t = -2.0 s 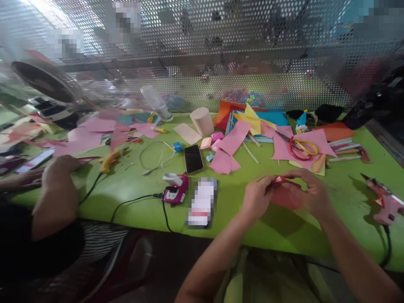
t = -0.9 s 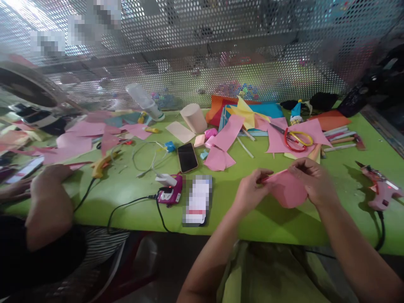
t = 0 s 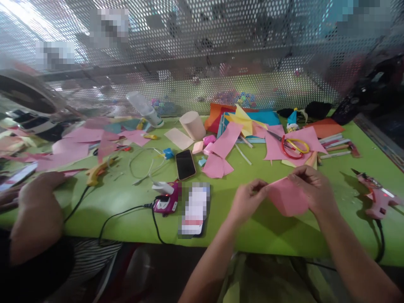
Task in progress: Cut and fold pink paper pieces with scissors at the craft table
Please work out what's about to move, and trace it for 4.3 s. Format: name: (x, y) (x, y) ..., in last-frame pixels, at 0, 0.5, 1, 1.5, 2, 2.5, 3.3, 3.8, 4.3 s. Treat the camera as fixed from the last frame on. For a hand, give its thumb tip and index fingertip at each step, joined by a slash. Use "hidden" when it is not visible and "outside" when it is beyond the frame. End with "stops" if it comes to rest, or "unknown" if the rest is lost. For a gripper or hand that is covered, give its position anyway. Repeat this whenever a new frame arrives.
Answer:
folded pink paper piece: (288, 196) (281, 198) (266, 177) (269, 175) (247, 168) (260, 173) (280, 200) (285, 195) (279, 201)
left hand: (272, 187)/(271, 190) (263, 185)/(264, 191) (247, 176)/(250, 183) (247, 179)/(251, 185) (229, 171)/(234, 179) (243, 173)/(246, 180) (270, 186)/(273, 189) (266, 184)/(267, 187) (269, 185)/(270, 190)

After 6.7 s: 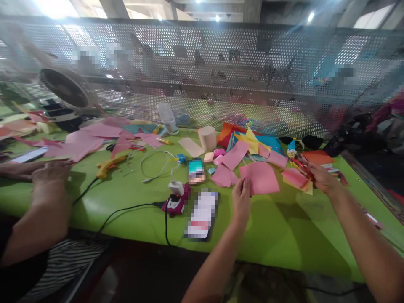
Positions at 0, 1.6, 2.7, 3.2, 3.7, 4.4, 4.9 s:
folded pink paper piece: (260, 178) (258, 177) (281, 175) (270, 167) (286, 185) (266, 172) (267, 172)
red and yellow scissors: (303, 167) (315, 151) (325, 157) (317, 169) (310, 178) (301, 188) (298, 190)
large pink paper sheet with curved cutout: hidden (290, 167) (286, 202) (268, 190) stops
left hand: (250, 177)/(251, 187) (248, 177)/(249, 188) (273, 171)/(273, 174) (263, 167)/(260, 175) (276, 180)/(269, 190) (255, 169)/(253, 179) (256, 169)/(252, 180)
right hand: (302, 167)/(298, 164) (311, 151)/(310, 146) (331, 158)/(320, 151) (311, 174)/(310, 165) (294, 185)/(301, 173) (293, 193)/(288, 182) (293, 195)/(283, 184)

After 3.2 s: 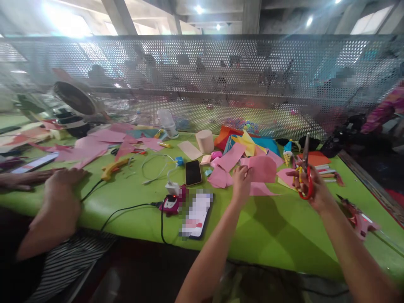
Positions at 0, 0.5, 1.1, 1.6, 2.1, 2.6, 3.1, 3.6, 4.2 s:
folded pink paper piece: (262, 168) (276, 185) (258, 173) stops
red and yellow scissors: (306, 169) (299, 178) (290, 188) (287, 191) stops
left hand: (255, 168)/(252, 176) (266, 180)/(261, 190) (246, 170)/(245, 180) stops
right hand: (300, 174)/(299, 165) (284, 185)/(291, 173) (283, 193)/(279, 182) (283, 195)/(274, 185) (282, 195)/(275, 184) (281, 195)/(275, 186) stops

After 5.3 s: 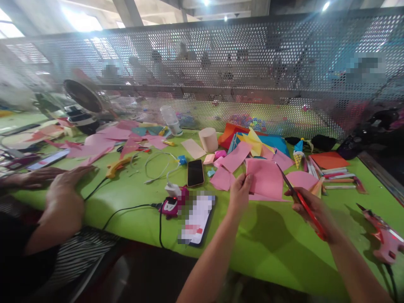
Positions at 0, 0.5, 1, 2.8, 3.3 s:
folded pink paper piece: (264, 178) (262, 179) (260, 179) (260, 186) (262, 189)

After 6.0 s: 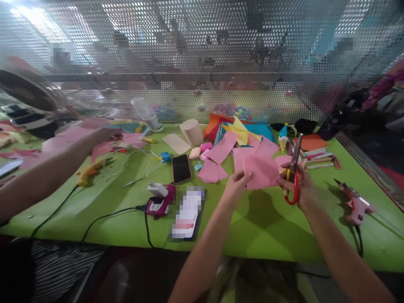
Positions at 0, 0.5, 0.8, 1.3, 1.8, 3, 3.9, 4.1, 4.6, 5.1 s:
folded pink paper piece: (261, 171) (244, 162) stops
red and yellow scissors: (294, 171) (292, 177) (283, 179) (283, 185) stops
left hand: (254, 171)/(255, 174) (246, 169)/(245, 170) (243, 166)/(241, 165) (246, 168)/(244, 168) (247, 168)/(245, 169) (247, 167)/(246, 166) (247, 167)/(245, 168) stops
right hand: (276, 181)/(284, 167) (282, 179)/(281, 168) (273, 188)/(272, 176) (275, 191)/(267, 181) (274, 191)/(268, 183) (275, 188)/(270, 183) stops

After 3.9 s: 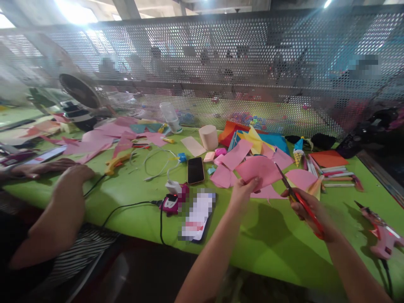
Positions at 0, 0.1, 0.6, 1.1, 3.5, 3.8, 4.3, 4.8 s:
red and yellow scissors: (296, 197) (296, 197) (297, 197) (297, 198) (299, 198) (299, 198) (300, 197) (296, 186)
left hand: (263, 177)/(260, 177) (262, 177)/(259, 177) (262, 177)/(259, 177) (262, 177)/(258, 178) (264, 182)/(260, 184) (264, 182)/(260, 185) (264, 183)/(260, 185) (257, 176)/(253, 178)
right hand: (288, 200)/(284, 195) (287, 201)/(283, 195) (287, 201)/(285, 195) (288, 203)/(285, 197) (286, 204)/(286, 199) (287, 204)/(287, 199) (288, 201)/(289, 198) (300, 192)/(299, 182)

